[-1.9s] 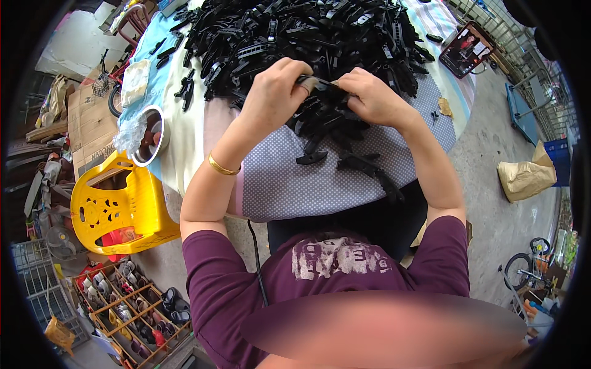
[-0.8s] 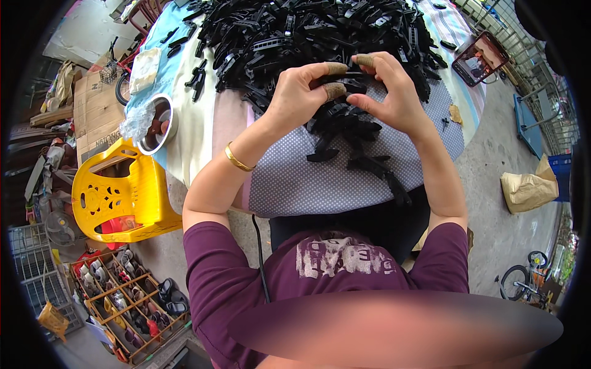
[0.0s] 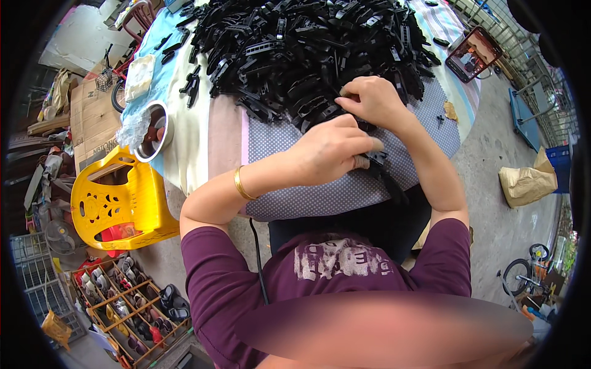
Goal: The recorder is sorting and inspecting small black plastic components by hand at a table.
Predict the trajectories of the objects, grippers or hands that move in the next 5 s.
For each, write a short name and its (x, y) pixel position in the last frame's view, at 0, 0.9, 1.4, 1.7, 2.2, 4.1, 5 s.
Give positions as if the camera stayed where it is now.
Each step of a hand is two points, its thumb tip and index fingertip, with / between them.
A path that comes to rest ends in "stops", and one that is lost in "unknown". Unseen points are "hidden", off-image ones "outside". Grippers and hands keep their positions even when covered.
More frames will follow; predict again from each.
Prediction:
black plastic clip: (374, 161) (365, 179) (365, 179) (365, 179) (365, 179) hidden hidden
black plastic clip: hidden (326, 76) (339, 91) (333, 87) (339, 89) (369, 176) (369, 176)
black plastic clip: hidden hidden hidden hidden hidden (347, 88) (330, 82)
left hand: (359, 164)/(378, 147) (320, 72)/(327, 68) (334, 87)/(336, 87) (330, 99)/(331, 79) (334, 102)/(339, 81) (341, 95)/(352, 80) (326, 84)/(329, 71)
right hand: (342, 99)/(346, 95) (365, 97)/(355, 74) (341, 99)/(339, 82) (344, 107)/(338, 70) (353, 102)/(346, 74) (369, 71)/(371, 55) (345, 92)/(341, 78)

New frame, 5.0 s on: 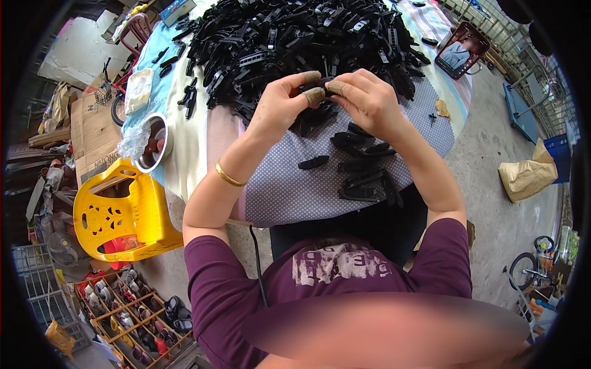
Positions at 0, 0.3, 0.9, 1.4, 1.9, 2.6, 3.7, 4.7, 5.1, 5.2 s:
black plastic clip: (321, 88) (319, 90) (330, 93) (332, 137) hidden hidden hidden hidden hidden hidden
black plastic clip: hidden hidden hidden hidden hidden (351, 71) (322, 77) (342, 98) (333, 148) (333, 148)
curved black plastic piece: (362, 130) (362, 130) (362, 130) (359, 129) (352, 98) hidden hidden hidden hidden hidden
left hand: (317, 90)/(320, 78) (320, 96)/(319, 77) (326, 102)/(330, 73) (319, 151)/(340, 129) (322, 188)/(333, 160) (331, 80)/(334, 76) (317, 81)/(322, 65) (335, 107)/(339, 86) (317, 94)/(319, 83) (315, 95)/(318, 85)
right hand: (336, 97)/(331, 83) (337, 99)/(333, 86) (335, 107)/(335, 80) (354, 143)/(346, 110) (355, 104)/(352, 88) (356, 71)/(351, 51) (335, 86)/(330, 70) (343, 86)/(334, 76) (344, 104)/(337, 91) (349, 105)/(340, 89)

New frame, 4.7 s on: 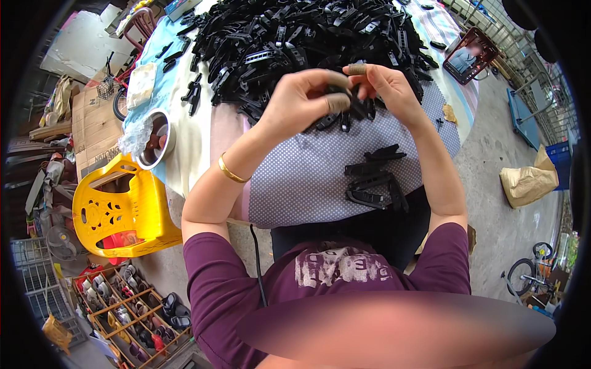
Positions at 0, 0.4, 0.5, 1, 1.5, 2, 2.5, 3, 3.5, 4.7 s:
black plastic clip: (353, 100) (341, 151) stops
black plastic clip: hidden hidden hidden (337, 76) (339, 80) (345, 77) (344, 78) (350, 86) (365, 176) (365, 176)
black plastic clip: hidden hidden hidden hidden hidden hidden hidden hidden (350, 98) (332, 81)
left hand: (343, 108)/(348, 87) (324, 95)/(327, 83) (322, 95)/(325, 85) (337, 89)/(338, 70) (333, 90)/(329, 69) (336, 90)/(332, 70) (338, 90)/(337, 67) (344, 94)/(344, 68) (334, 101)/(342, 87) (337, 89)/(332, 68)
right hand: (352, 88)/(343, 76) (351, 106)/(345, 92) (356, 106)/(347, 90) (355, 84)/(357, 75) (347, 96)/(355, 84) (346, 96)/(358, 83) (346, 96)/(354, 81) (352, 96)/(355, 75) (363, 107)/(368, 91) (349, 92)/(349, 76)

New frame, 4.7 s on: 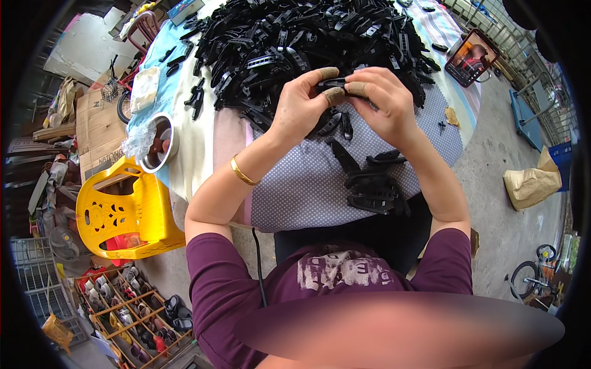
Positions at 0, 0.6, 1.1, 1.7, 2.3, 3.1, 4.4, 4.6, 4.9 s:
black plastic clip: (334, 85) (343, 88) (371, 167) (371, 167) (371, 167) hidden hidden hidden hidden
black plastic clip: hidden hidden (348, 122) (358, 76) (353, 88) hidden (370, 147) stops
left hand: (339, 93)/(335, 72) (344, 102)/(348, 77) (345, 97)/(359, 80) (331, 77)/(343, 68) (338, 88)/(338, 66) (361, 173)/(378, 158) (325, 77)/(323, 72) (323, 78)/(330, 78) (329, 82)/(337, 79)
right hand: (352, 96)/(351, 80) (361, 89)/(353, 83) (358, 132)/(350, 110) (367, 78)/(366, 60) (346, 97)/(347, 73) (349, 130)/(341, 118) (362, 82)/(355, 74) (350, 94)/(349, 79) (349, 95)/(349, 79)

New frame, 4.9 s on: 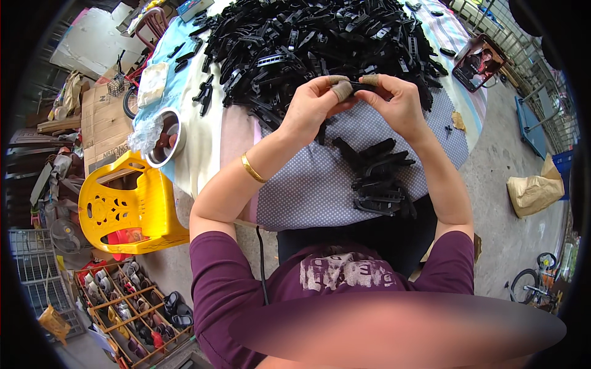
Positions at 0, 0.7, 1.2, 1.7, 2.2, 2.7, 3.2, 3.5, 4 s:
black plastic clip: (356, 88) (344, 88) (349, 89) (356, 93) (360, 92) (357, 84) (358, 89) (362, 96) (346, 180)
left hand: (339, 83)/(347, 80) (320, 70)/(341, 84) (328, 84)/(344, 84) (343, 93)/(346, 87) (347, 96)/(352, 78) (348, 97)/(348, 73) (349, 99)/(350, 75) (351, 102)/(355, 80) (305, 71)/(304, 49)
right hand: (358, 97)/(359, 80) (360, 95)/(359, 83) (359, 95)/(359, 83) (358, 104)/(357, 83) (359, 113)/(356, 84) (362, 98)/(368, 87) (358, 102)/(359, 85) (365, 109)/(361, 88) (367, 98)/(367, 85)

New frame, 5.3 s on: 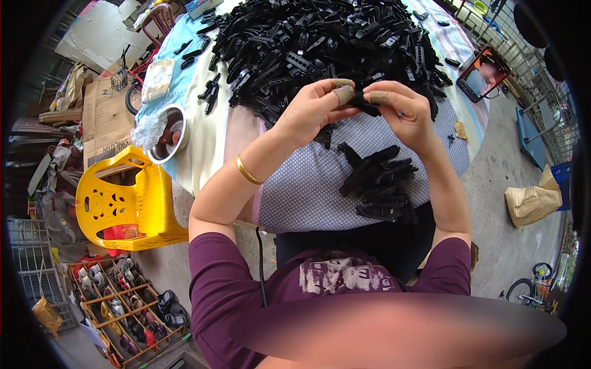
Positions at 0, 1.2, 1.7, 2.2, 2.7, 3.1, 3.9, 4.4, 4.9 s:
black plastic clip: (361, 101) (365, 153) (365, 153) (365, 153) (365, 153) (365, 153) hidden hidden hidden
black plastic clip: hidden hidden (357, 93) (362, 98) (365, 96) (370, 97) (367, 152) stops
black plastic clip: hidden hidden hidden hidden hidden hidden (405, 97) (365, 101) (363, 108)
left hand: (344, 90)/(352, 85) (371, 111)/(373, 98) (364, 102)/(359, 89) (356, 105)/(361, 96) (360, 105)/(362, 85) (358, 104)/(367, 84) (387, 109)/(400, 101) (353, 91)/(358, 89) (355, 103)/(360, 102)
right hand: (378, 105)/(367, 96) (400, 90)/(410, 88) (399, 99)/(403, 88) (372, 98)/(371, 85) (370, 104)/(375, 81) (373, 109)/(375, 86) (408, 105)/(411, 95) (392, 105)/(399, 96) (367, 118)/(361, 101)

